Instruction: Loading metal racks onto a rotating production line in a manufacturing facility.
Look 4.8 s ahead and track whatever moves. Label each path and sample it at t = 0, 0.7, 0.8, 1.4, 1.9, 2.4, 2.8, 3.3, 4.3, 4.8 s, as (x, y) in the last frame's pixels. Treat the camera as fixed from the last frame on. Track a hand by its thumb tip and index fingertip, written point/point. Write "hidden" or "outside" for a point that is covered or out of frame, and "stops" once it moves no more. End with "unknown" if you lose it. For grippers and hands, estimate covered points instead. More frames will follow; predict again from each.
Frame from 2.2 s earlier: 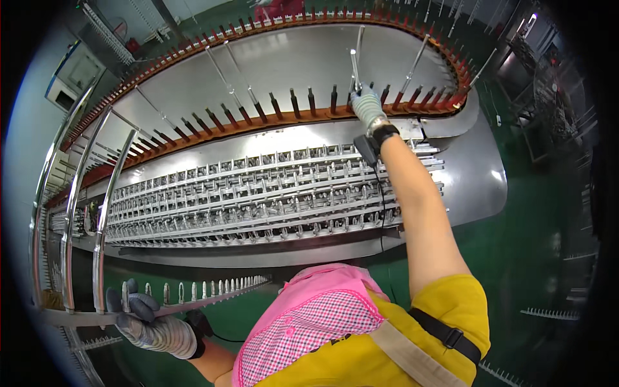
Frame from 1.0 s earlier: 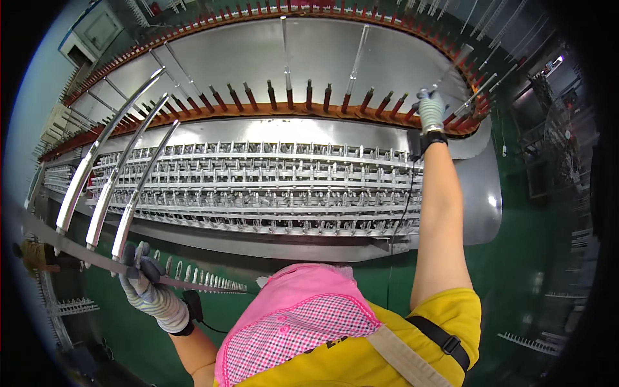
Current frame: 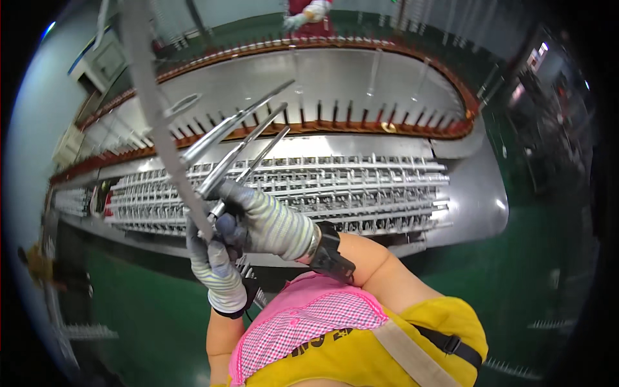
long metal peg rack: (203, 224) (206, 246) (203, 249) (220, 242) (230, 239) (237, 243) (236, 243) (199, 250) (242, 243) (236, 245)
chrome tube: (253, 164) (406, 146) (428, 143) (429, 93) (402, 89) (402, 89) (402, 89) (402, 89) (402, 89) hidden
chrome tube: (242, 147) (393, 145) (422, 141) (434, 88) (472, 114) (497, 128) (461, 95) (445, 106) (393, 93) hidden
chrome tube: (235, 120) (215, 132) (199, 133) (191, 133) (182, 131) (171, 144) (165, 147) (193, 151) (431, 141) (436, 97)
left hand: (215, 244)/(193, 214) (207, 243)/(200, 224) (199, 245)/(199, 231) (207, 248)/(190, 229) (201, 248)/(186, 231) (202, 252)/(185, 236) (200, 257)/(185, 240) (212, 251)/(192, 236) (242, 239)/(224, 223) (211, 251)/(190, 242)
right hand: (226, 205)/(211, 198) (364, 149)/(358, 152) (393, 147)/(389, 150) (418, 112)/(423, 114) (432, 128)/(431, 127) (473, 111)/(474, 110) (450, 109)/(451, 113) (424, 119)/(421, 120) (404, 133)/(400, 136) (419, 117)/(421, 117)

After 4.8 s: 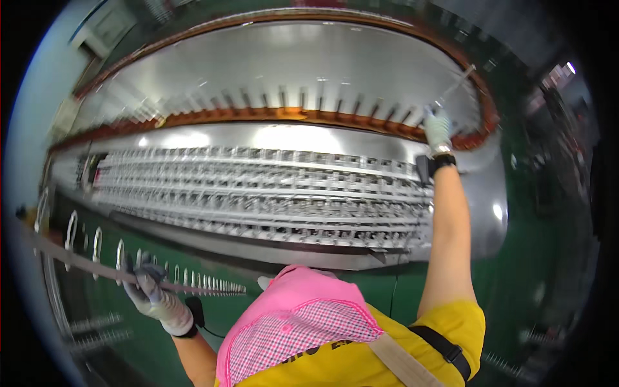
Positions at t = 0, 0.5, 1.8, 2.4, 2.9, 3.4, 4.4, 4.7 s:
long metal peg rack: (143, 282) (127, 318) hidden hidden outside hidden hidden hidden
left hand: (137, 271)/(123, 256) (132, 345)/(119, 334) outside outside outside outside (495, 341)/(493, 331) (518, 304)/(514, 302)
right hand: (427, 109)/(430, 109) (395, 107)/(409, 93) (72, 348)/(72, 347) unknown

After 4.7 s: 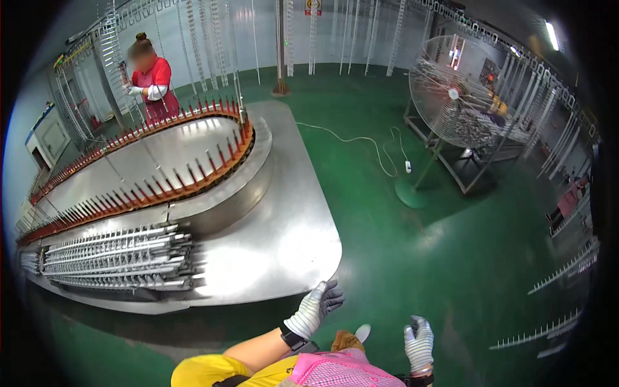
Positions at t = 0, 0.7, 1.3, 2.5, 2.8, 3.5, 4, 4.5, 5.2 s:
left hand: (323, 284)/(336, 284) (383, 181)/(389, 186) (489, 197)/(486, 207) (541, 174)/(539, 179) (542, 167)/(541, 171) (541, 147)/(538, 148) (534, 137)/(531, 137) (525, 131)/(521, 131) (527, 126)/(524, 128)
right hand: (407, 330)/(414, 320) (413, 205)/(410, 198) (488, 245)/(487, 247) (543, 210)/(543, 210) (542, 201)/(541, 201) (544, 166)/(543, 165) (537, 153)/(536, 153) (519, 114)/(518, 114) (517, 104)/(515, 106)

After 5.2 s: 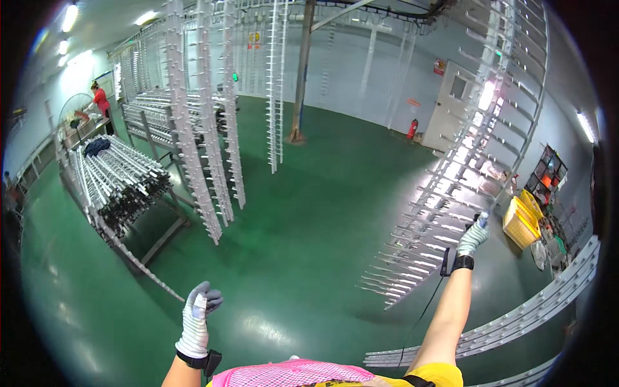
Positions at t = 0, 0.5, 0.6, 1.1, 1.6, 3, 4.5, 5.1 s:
metal peg rack loaded with chrome tubes: (488, 211) (218, 310) (187, 320) (179, 288) (87, 260) (39, 207) (41, 167) (43, 160)
left hand: (200, 296)/(206, 286) (141, 364)/(141, 349) (133, 386)/(131, 370) outside/(127, 366) (64, 270)/(59, 259) (34, 182)/(35, 184) (41, 151)/(41, 152) (44, 145)/(44, 146)
right hand: (486, 209)/(478, 214) (294, 259)/(288, 262) (233, 281)/(227, 283) (170, 305)/(175, 310) (92, 279)/(99, 273) (83, 183)/(84, 181) (69, 168)/(71, 169) (61, 157)/(62, 158)

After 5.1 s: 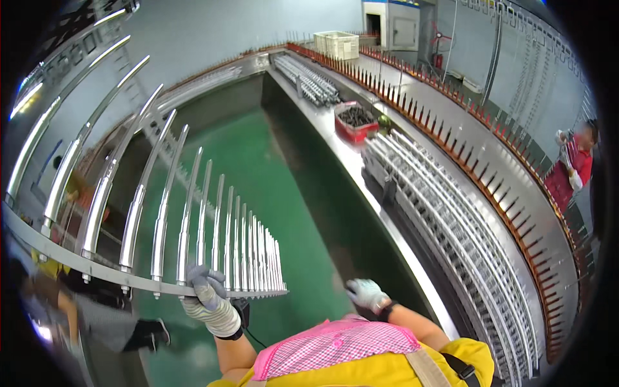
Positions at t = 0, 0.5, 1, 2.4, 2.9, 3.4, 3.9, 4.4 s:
metal peg rack loaded with chrome tubes: (198, 291) (207, 111) (215, 67) (223, 47) (237, 44) (239, 37) (243, 33) (241, 32)
chrome tube: hidden hidden (248, 63) (295, 62) (301, 59) (329, 35) (323, 37) hidden
chrome tube: hidden hidden (248, 64) (293, 64) (302, 60) (332, 35) (331, 40) (337, 36)
left hand: (195, 275)/(202, 265) (206, 104)/(209, 107) (216, 64)/(218, 65) (214, 31)/(215, 30) (227, 30)/(227, 29) (233, 23)/(232, 21) (236, 18)/(236, 17) (239, 19)/(239, 20)
right hand: (347, 290)/(348, 286) (291, 157)/(293, 157) (281, 112)/(282, 113) (283, 68)/(284, 70) (293, 61)/(293, 63) (325, 40)/(329, 41) (328, 41)/(328, 42) (329, 42)/(333, 45)

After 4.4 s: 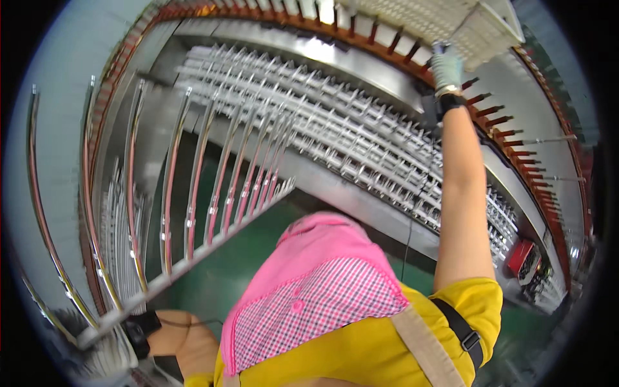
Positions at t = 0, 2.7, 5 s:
metal peg rack loaded with chrome tubes: (121, 313) (110, 348) hidden
right hand: (434, 41)/(439, 48) (477, 90)/(476, 93) (542, 159)/(537, 154)

